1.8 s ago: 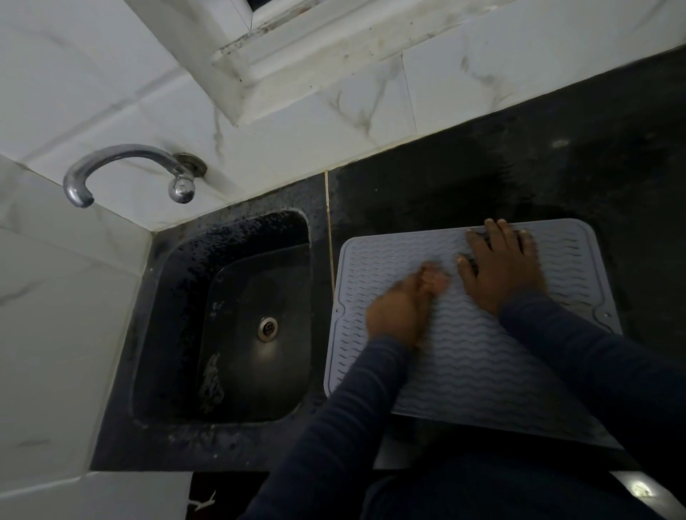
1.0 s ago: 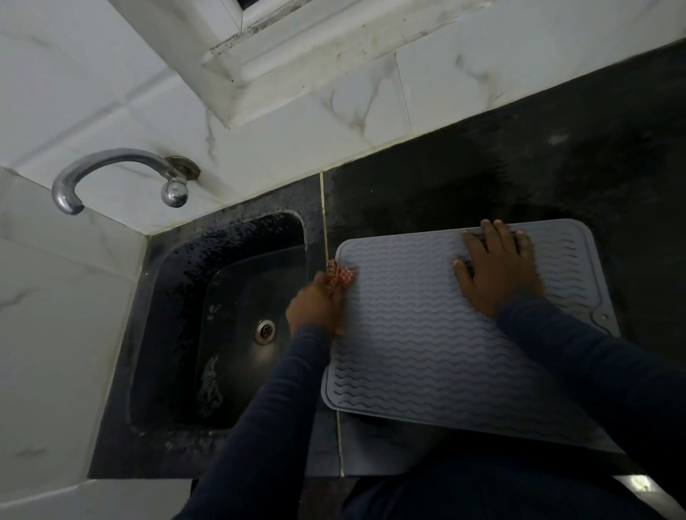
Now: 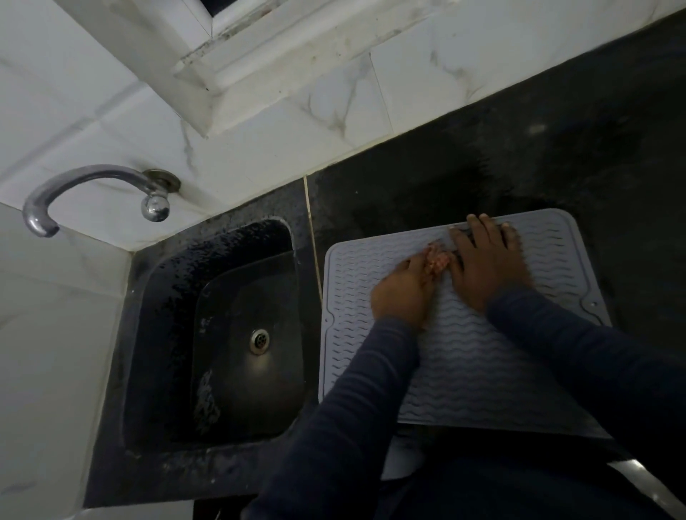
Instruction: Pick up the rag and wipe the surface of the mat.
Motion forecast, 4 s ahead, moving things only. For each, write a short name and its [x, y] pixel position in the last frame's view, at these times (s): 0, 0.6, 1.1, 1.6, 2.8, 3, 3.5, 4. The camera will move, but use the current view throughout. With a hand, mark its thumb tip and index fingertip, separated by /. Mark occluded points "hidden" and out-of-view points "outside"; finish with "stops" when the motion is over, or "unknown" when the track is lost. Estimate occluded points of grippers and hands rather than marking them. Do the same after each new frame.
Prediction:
red checkered rag: [434, 266] [431, 265] [420, 267] [359, 264] [339, 254] [418, 242] [439, 231] [349, 239]
left hand: [437, 270]/[425, 254] [435, 262]/[424, 252] [431, 258]/[423, 251] [367, 248]/[359, 252] [340, 251]/[329, 257] [425, 237]/[416, 238] [440, 236]/[427, 233] [351, 228]/[343, 240]

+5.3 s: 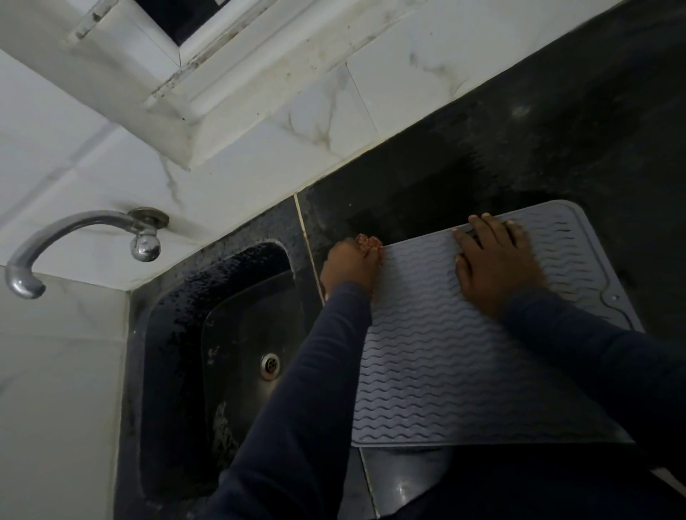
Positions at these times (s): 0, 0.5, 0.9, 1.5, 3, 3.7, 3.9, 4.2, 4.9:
red checkered rag: [369, 249] [333, 271] [397, 274] [339, 285] [330, 279] [328, 309] [328, 283] [328, 272] [334, 354]
left hand: [375, 240]/[360, 253] [330, 261]/[324, 272] [407, 273]/[395, 269] [338, 285]/[335, 282] [328, 277]/[318, 279] [329, 299]/[315, 306] [324, 276]/[315, 280] [326, 268]/[318, 270] [334, 352]/[327, 349]

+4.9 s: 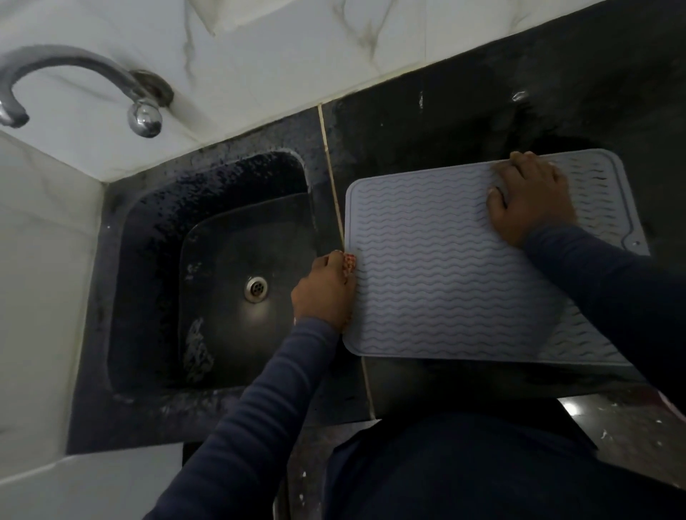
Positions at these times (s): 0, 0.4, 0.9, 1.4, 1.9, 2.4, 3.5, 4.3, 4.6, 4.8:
red checkered rag: [348, 268] [352, 294] [352, 341] [415, 355] [502, 331] [387, 313] [509, 261] [640, 262] outside outside
left hand: [350, 264]/[340, 263] [350, 285]/[339, 287] [352, 333]/[333, 332] [405, 337]/[385, 328] [484, 323]/[464, 304] [366, 293]/[353, 299] [391, 260]/[389, 238] [384, 263]/[385, 240] [382, 262]/[382, 243] [366, 258]/[364, 244]
right hand: [493, 190]/[502, 165] [494, 189]/[503, 165] [494, 189]/[505, 162] [494, 189]/[505, 161] [494, 192]/[504, 162] [495, 191]/[504, 163] [503, 285]/[495, 256] [628, 279]/[631, 252] outside [650, 259]/[662, 240]

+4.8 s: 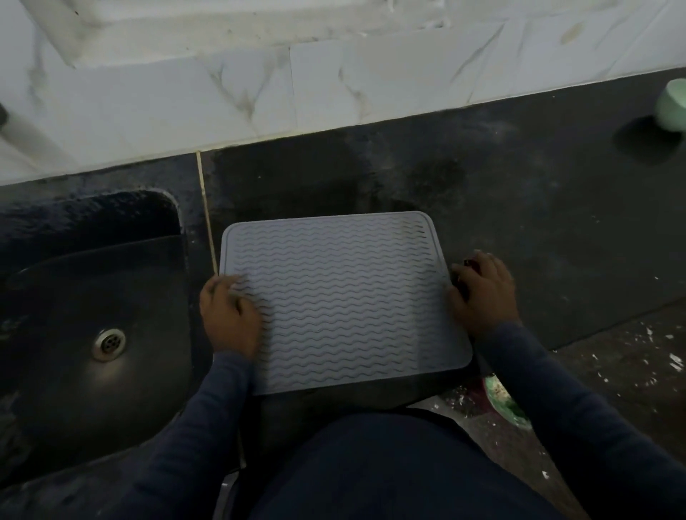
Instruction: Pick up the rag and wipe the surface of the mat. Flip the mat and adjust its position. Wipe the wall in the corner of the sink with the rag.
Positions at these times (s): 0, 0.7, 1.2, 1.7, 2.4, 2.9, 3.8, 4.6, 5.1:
gray ribbed silicone mat: [339, 299] [339, 296] [331, 191] [320, 195] stops
red checkered rag: [467, 270] [474, 264] [474, 264] [474, 264] [474, 264] hidden hidden [492, 278] [410, 280]
left hand: [240, 297]/[239, 283] [226, 267]/[224, 272] [207, 156]/[215, 169] [234, 225]/[228, 224] [231, 236]/[215, 229] [301, 195]/[282, 171] [293, 197]/[276, 183] [442, 291]/[439, 285] [376, 286]/[404, 289]
right hand: [451, 288]/[458, 275] [423, 237]/[409, 236] [410, 116]/[413, 96] [415, 187]/[420, 195] [414, 195]/[426, 206] [305, 189]/[316, 162] [334, 188]/[338, 167] [473, 291]/[497, 262] [392, 281]/[388, 279]

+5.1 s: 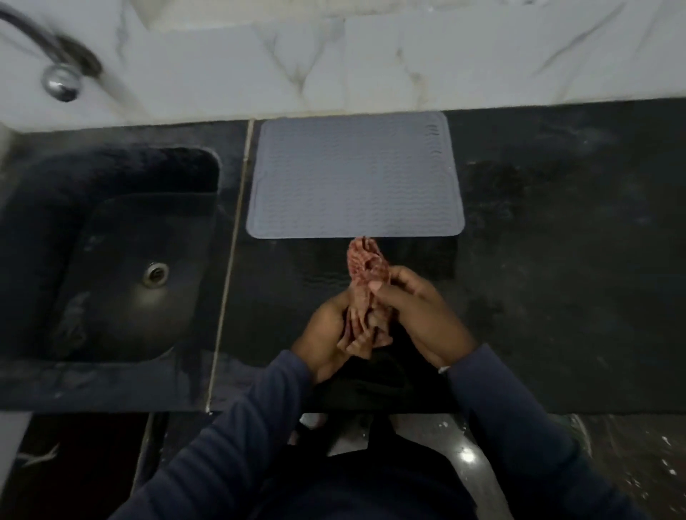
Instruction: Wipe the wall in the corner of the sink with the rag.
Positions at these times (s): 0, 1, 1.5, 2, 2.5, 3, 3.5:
red checkered rag: [368, 289] outside outside outside outside outside outside
left hand: [359, 286]/[389, 296] outside outside outside outside [4, 136]/[11, 128] [33, 151]/[17, 134]
right hand: [373, 284]/[370, 281] outside/[11, 292] outside outside outside [23, 141]/[15, 142] [44, 158]/[75, 148]

